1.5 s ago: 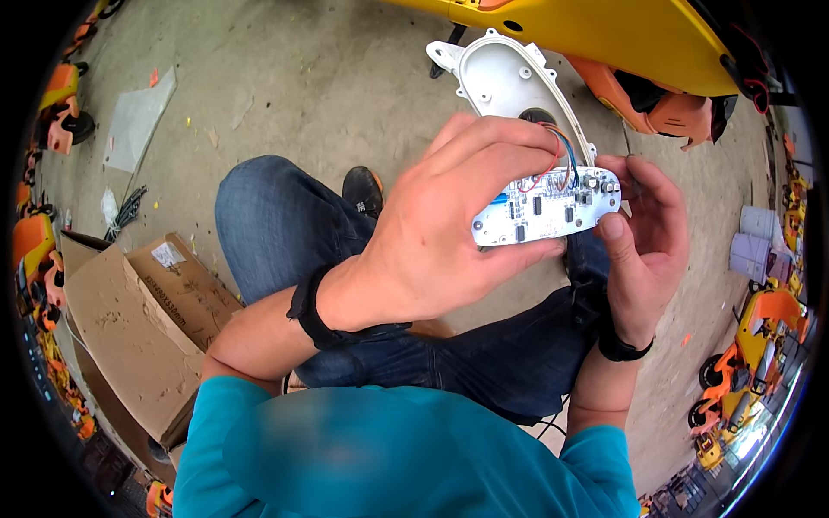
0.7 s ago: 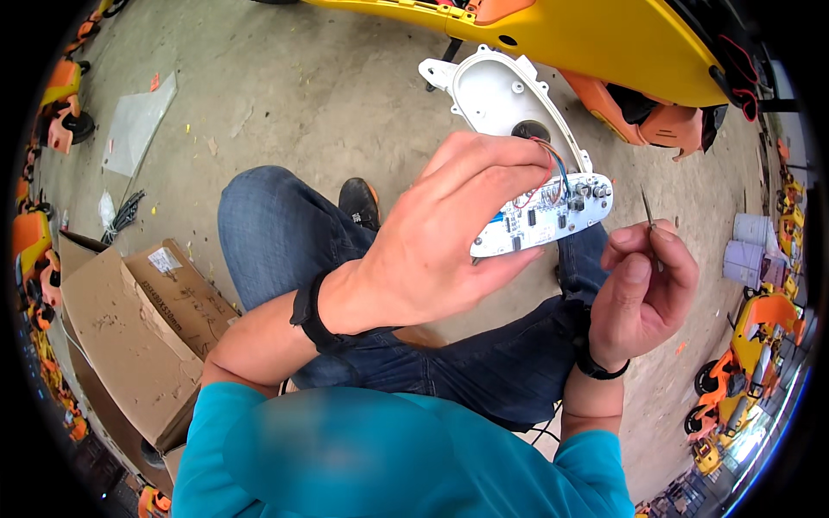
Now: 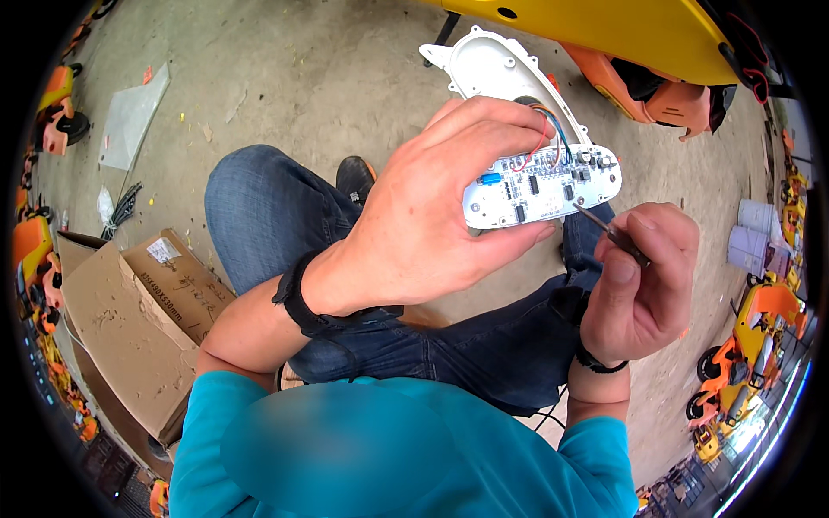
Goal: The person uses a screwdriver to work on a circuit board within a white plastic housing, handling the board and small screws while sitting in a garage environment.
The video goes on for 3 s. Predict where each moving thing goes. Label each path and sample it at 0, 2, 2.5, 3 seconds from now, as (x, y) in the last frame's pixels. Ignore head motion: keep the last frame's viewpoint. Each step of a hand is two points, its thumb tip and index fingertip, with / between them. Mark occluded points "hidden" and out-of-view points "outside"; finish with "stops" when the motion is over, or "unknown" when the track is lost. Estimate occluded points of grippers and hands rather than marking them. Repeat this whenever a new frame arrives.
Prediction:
right hand: (602, 250)/(625, 224) (595, 246)/(644, 233) (593, 245)/(641, 232) unknown

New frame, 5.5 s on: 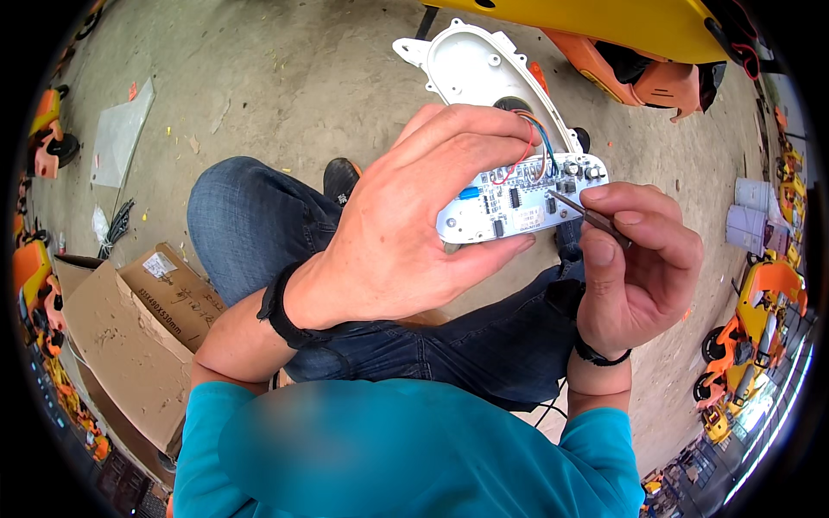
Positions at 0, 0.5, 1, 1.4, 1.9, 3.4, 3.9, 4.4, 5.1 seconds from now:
small dark-handled screwdriver: (589, 218) (588, 217) (586, 219) (567, 226) (545, 228) hidden (545, 219) stops
right hand: (579, 237)/(624, 217) (575, 233)/(624, 217) (573, 235)/(621, 219) (557, 239)/(600, 229) (533, 237)/(580, 230) unknown

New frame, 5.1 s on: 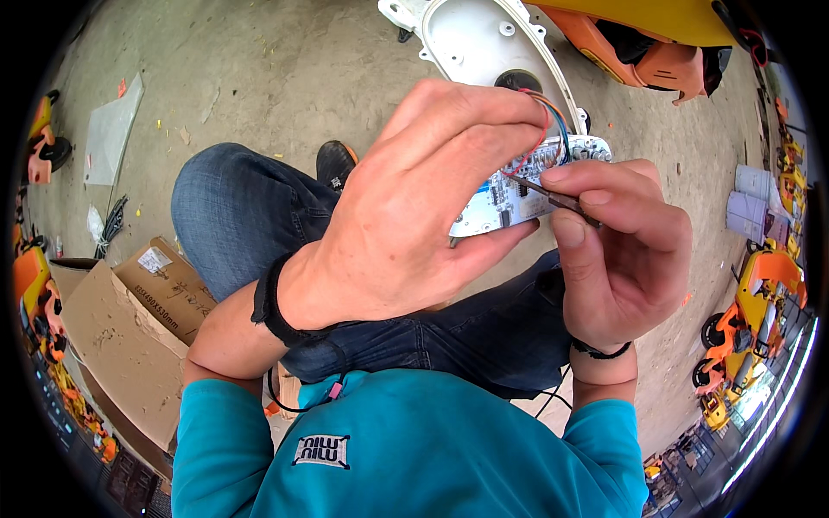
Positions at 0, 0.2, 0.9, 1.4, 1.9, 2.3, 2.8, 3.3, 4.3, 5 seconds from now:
white circuit board with colored wires: (528, 188) (528, 188) (527, 187) (525, 186) (527, 187) (530, 190) (527, 185) (519, 187) (568, 130) (542, 151)
white plastic housing: (492, 53) (492, 53) (493, 54) (493, 53) (490, 54) (489, 62) (485, 54) (477, 60) (503, 34) (486, 49)
small dark-handled screwdriver: (553, 198) (544, 204) (543, 206) (538, 207) (542, 214) (547, 229) (608, 196) (616, 175) hidden (622, 122)
right hand: (556, 217)/(593, 201) (551, 221)/(590, 204) (550, 221)/(585, 207) (550, 220)/(581, 209) (541, 227)/(575, 214) (538, 239)/(577, 222) (601, 208)/(645, 193) (611, 191)/(650, 178) unknown

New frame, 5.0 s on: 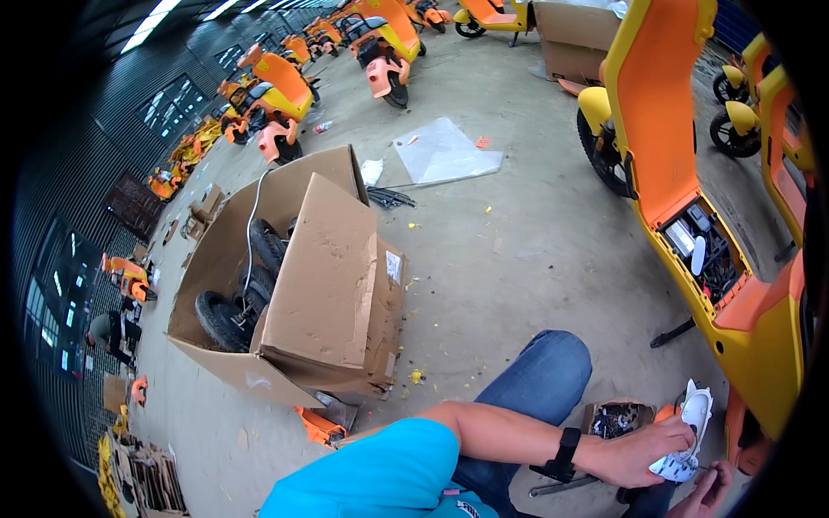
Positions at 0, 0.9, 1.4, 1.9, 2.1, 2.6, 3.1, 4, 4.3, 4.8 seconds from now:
white circuit board with colored wires: (675, 466) (662, 473) (654, 475) stops
small dark-handled screwdriver: (706, 470) (702, 474) (691, 480) stops
left hand: (661, 477)/(683, 453) (642, 482)/(678, 457) (634, 484)/(673, 458) stops
right hand: (714, 472)/(718, 467) (697, 477)/(709, 469) (683, 481)/(698, 476) stops

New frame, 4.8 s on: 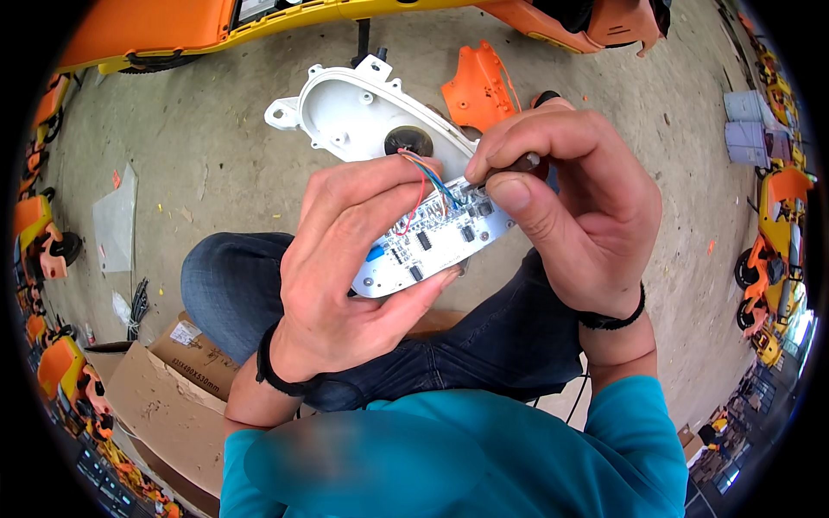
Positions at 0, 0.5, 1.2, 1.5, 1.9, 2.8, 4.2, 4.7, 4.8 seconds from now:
small dark-handled screwdriver: (506, 172) (503, 169) (503, 171) (505, 170) (501, 168) (507, 162) (493, 166) stops
right hand: (495, 189)/(504, 161) (494, 188)/(503, 160) (497, 186)/(503, 162) (497, 184)/(501, 162) (494, 183)/(500, 157) (499, 178)/(508, 152) (490, 176)/(497, 136) stops

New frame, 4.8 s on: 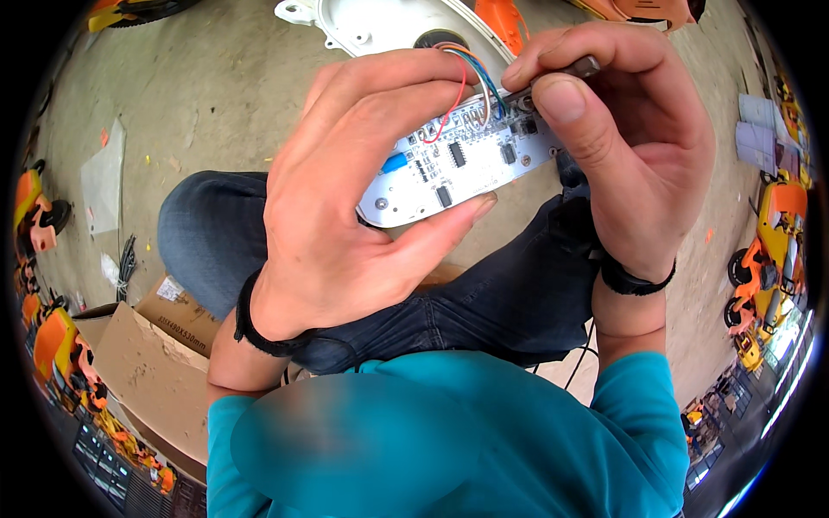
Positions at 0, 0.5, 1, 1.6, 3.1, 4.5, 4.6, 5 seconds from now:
white circuit board with colored wires: (460, 157) (468, 161) (467, 160) (459, 163) (460, 166) (453, 135) stops
white plastic housing: (403, 25) (404, 22) (402, 21) (402, 24) (416, 28) (384, 22) stops
small dark-handled screwdriver: (551, 82) (560, 88) (557, 90) (545, 94) (543, 77) (531, 115) (532, 106) (546, 109)
left hand: (449, 192)/(457, 93) (455, 196)/(464, 97) (459, 195)/(468, 98) (453, 199)/(458, 98) (461, 203)/(464, 102) (457, 189)/(440, 79) (458, 182)/(441, 74) (459, 179)/(442, 77)
right hand: (560, 97)/(558, 52) (558, 95)/(559, 59) (555, 100)/(556, 64) (540, 106)/(547, 71) (530, 99)/(538, 65) (525, 142)/(549, 111) (535, 127)/(561, 103) (555, 127)/(576, 100)

